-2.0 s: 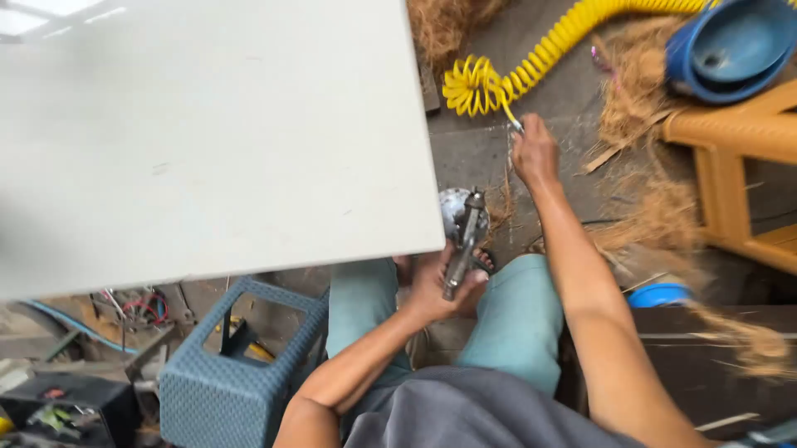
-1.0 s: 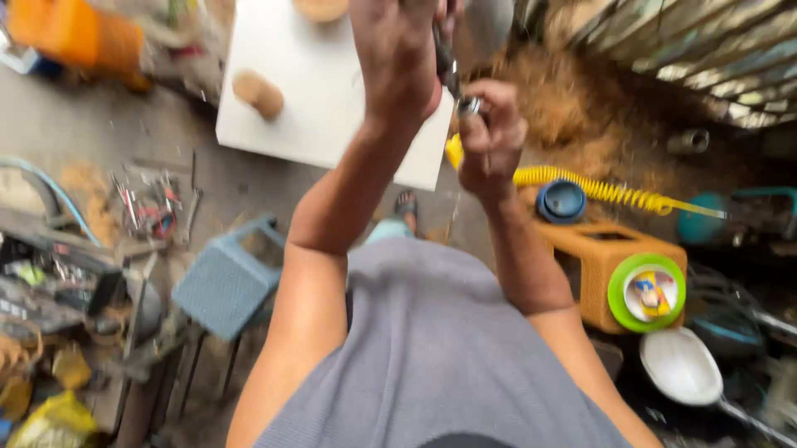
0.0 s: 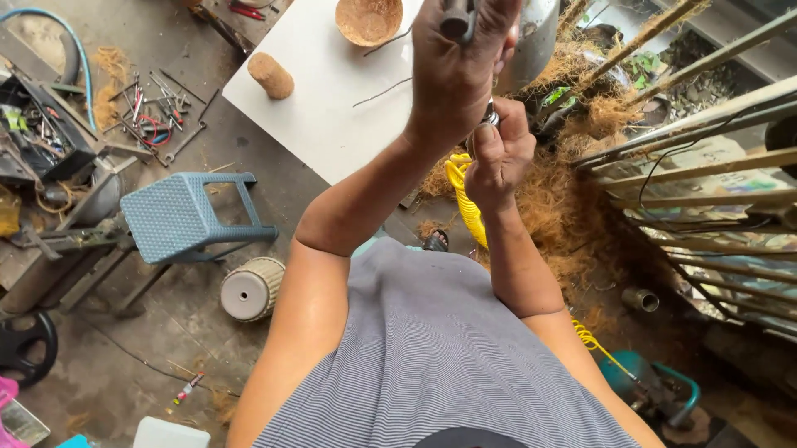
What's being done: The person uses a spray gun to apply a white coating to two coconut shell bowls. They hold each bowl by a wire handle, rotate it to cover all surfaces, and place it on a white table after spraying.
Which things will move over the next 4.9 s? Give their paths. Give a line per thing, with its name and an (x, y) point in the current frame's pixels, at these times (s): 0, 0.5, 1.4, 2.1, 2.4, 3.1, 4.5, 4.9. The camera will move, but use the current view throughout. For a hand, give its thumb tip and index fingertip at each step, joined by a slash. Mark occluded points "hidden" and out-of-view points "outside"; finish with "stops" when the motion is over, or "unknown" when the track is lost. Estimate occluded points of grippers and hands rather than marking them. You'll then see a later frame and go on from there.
metal spray gun with paint cup: (504, 27) (580, 30) (480, 110) (422, 89) (403, 48) (452, 44) (504, 66) (522, 46)
yellow coiled air hose: (471, 205) (500, 220) (471, 212) (414, 150) (408, 123) (451, 147) (482, 180) (490, 194)
brown coconut fibre bowl: (369, 17) (369, 17) hidden (371, 17) outside outside (342, 32) (342, 32)
left hand: outside/(513, 31) (602, 39)/(582, 65) (425, 106)/(418, 88) (356, 54)/(358, 49) (343, 31)/(333, 22) (394, 7)/(383, 11) (490, 110)/(508, 117) (513, 117)/(519, 106)
right hand: (484, 126)/(478, 115) (541, 155)/(525, 171) (488, 118)/(498, 123) (423, 87)/(430, 96) (399, 47)/(409, 49) (448, 44)/(460, 66) (559, 55)/(541, 55) (570, 48)/(547, 33)

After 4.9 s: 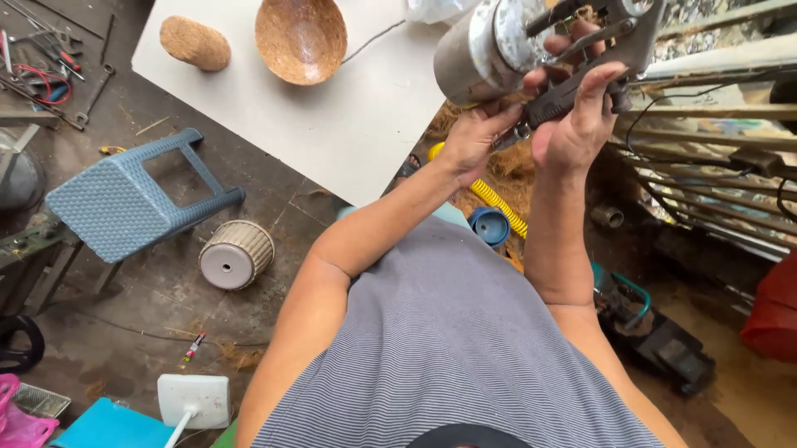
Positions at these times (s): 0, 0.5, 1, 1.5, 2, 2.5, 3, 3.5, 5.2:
metal spray gun with paint cup: (548, 50) (549, 33) (557, 39) (553, 46) (553, 48) (552, 48) (551, 47) (440, 87) (393, 33)
yellow coiled air hose: (493, 200) (493, 206) (499, 205) (499, 204) (501, 204) (500, 201) (503, 201) (454, 173) (399, 138)
left hand: (520, 109)/(527, 92) (523, 104)/(529, 84) (527, 112)/(537, 93) (528, 111)/(535, 96) (529, 117)/(534, 104) (529, 119)/(534, 102) (531, 120)/(545, 102) (294, 72)/(265, 66) unknown
right hand: (615, 73)/(581, 27) (611, 59)/(576, 21) (612, 63)/(578, 35) (606, 67)/(574, 43) (607, 68)/(575, 42) (604, 64)/(572, 47) (601, 60)/(573, 37) (446, 91)/(445, 82) (385, 27)/(406, 47)

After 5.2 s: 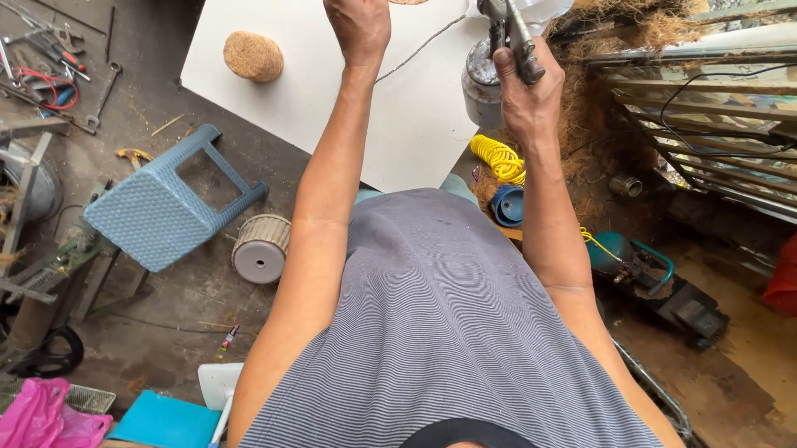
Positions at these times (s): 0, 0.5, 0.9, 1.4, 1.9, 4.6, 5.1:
metal spray gun with paint cup: (501, 56) (518, 31) (510, 37) (528, 45) (569, 36) (549, 60) (510, 66)
yellow coiled air hose: (502, 161) (516, 143) (518, 146) (515, 153) (519, 156) (538, 157) (533, 151)
brown coconut fibre bowl: hidden hidden hidden outside (513, 18) (479, 12) (473, 20)
right hand: (500, 54)/(506, 66) (519, 26)/(519, 32) (513, 29)/(511, 35) (539, 33)/(535, 38) (547, 13)/(569, 2) (550, 44)/(565, 69) (509, 69)/(515, 72)

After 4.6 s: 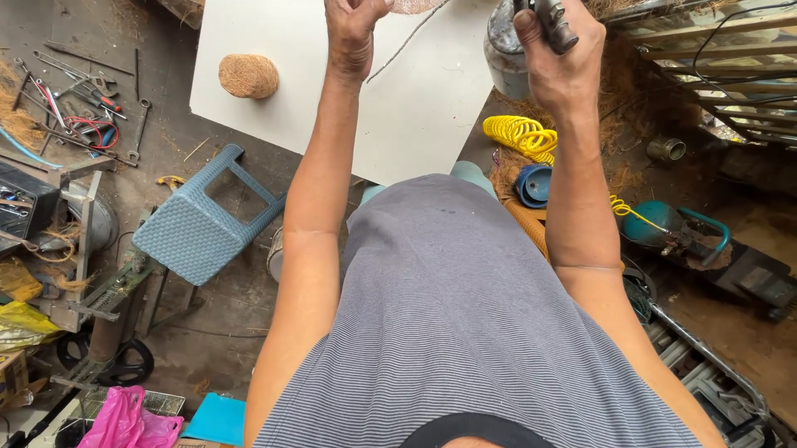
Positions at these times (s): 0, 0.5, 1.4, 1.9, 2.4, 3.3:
metal spray gun with paint cup: (523, 35) (482, 48) (482, 74) (487, 83) (493, 90) (514, 75)
yellow coiled air hose: (527, 138) (519, 133) (510, 154) (504, 161) (500, 166) (609, 198)
brown coconut fibre bowl: (415, 5) (412, 14) (384, 25) (381, 56) (369, 41) hidden
left hand: (387, 2)/(363, 1) (375, 0)/outside (348, 31)/(339, 3) (355, 70)/(327, 56) (372, 79)/(384, 79) unknown
right hand: (519, 18)/(545, 41) (479, 52)/(491, 53) (480, 70)/(486, 74) (490, 81)/(489, 81) (499, 88)/(495, 87) (509, 92)/(515, 92)

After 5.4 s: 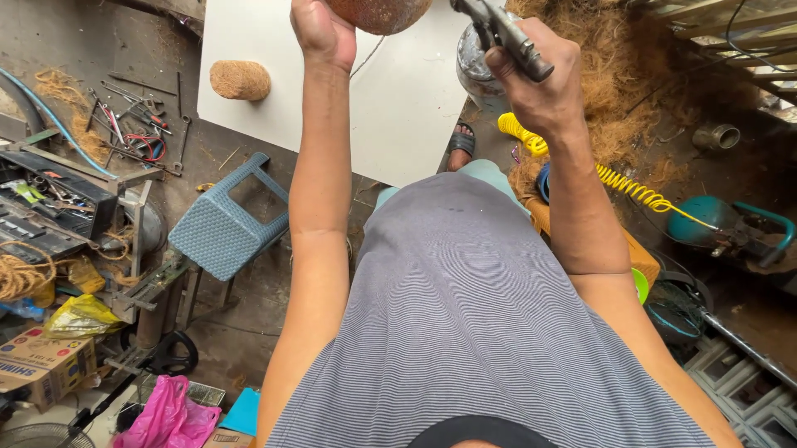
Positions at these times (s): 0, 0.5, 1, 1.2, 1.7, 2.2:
metal spray gun with paint cup: (496, 47) (490, 57) (541, 20) (562, 14) outside (589, 31)
yellow coiled air hose: (605, 177) (515, 141) (528, 148) (522, 143) (526, 142) (575, 144)
brown coconut fibre bowl: hidden hidden hidden (462, 35) (508, 21) outside
right hand: (487, 55)/(498, 58) (493, 65)/(509, 68) outside outside outside (600, 45)/(594, 32)

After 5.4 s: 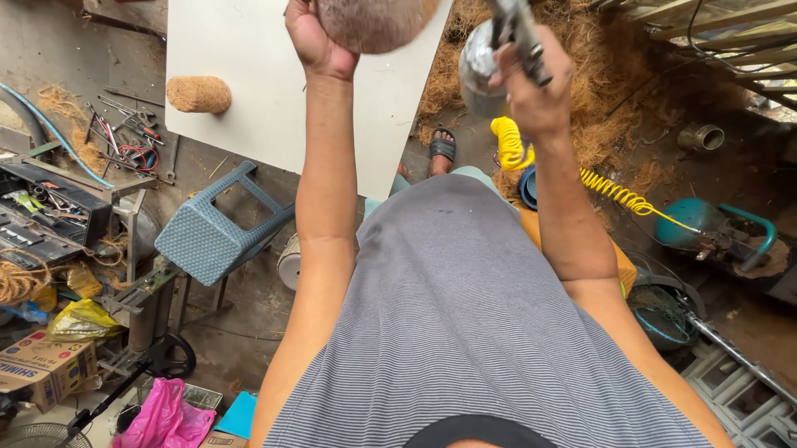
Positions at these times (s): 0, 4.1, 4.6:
metal spray gun with paint cup: (501, 52) (482, 67) (476, 74)
right hand: (503, 48)/(499, 44) (481, 88)/(480, 71) (473, 97)/(478, 85)

